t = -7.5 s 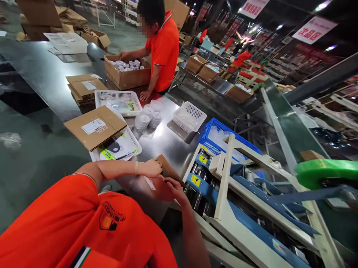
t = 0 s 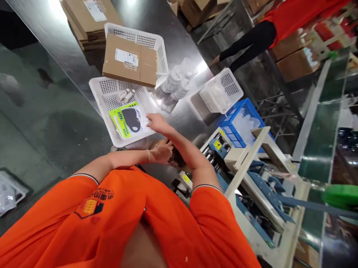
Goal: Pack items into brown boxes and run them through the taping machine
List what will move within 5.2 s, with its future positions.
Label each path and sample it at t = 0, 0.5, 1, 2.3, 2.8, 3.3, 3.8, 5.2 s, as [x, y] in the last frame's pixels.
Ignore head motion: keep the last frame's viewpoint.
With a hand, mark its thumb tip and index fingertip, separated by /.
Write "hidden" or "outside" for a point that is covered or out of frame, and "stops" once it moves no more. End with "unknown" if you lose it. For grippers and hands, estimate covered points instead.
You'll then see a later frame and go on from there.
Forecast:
black face mask packet: [130, 121] [135, 112] [141, 103] [170, 154] [173, 153] [177, 153] hidden hidden

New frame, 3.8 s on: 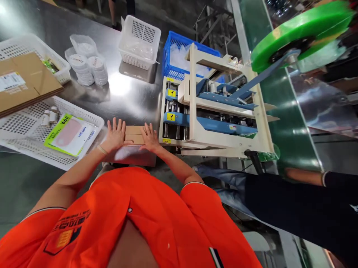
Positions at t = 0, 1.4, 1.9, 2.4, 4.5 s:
stack of flattened brown boxes: [20, 83] [16, 85] [25, 87] [34, 125] [21, 131]
left hand: [135, 138]/[126, 122] [45, 96]/[36, 94] unknown
right hand: [140, 150]/[140, 128] [130, 116]/[128, 114] [58, 89]/[57, 86] [67, 112]/[65, 106] [150, 134]/[149, 137]

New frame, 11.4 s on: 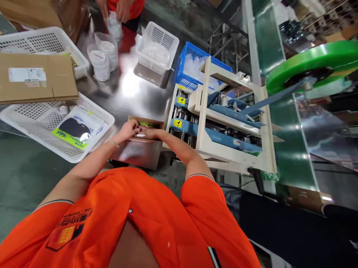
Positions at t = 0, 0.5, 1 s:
left hand: [138, 128]/[136, 126] [142, 136]/[141, 130] [144, 133]/[137, 116]
right hand: [142, 138]/[136, 133] [151, 130]/[152, 132] [147, 142]/[150, 123]

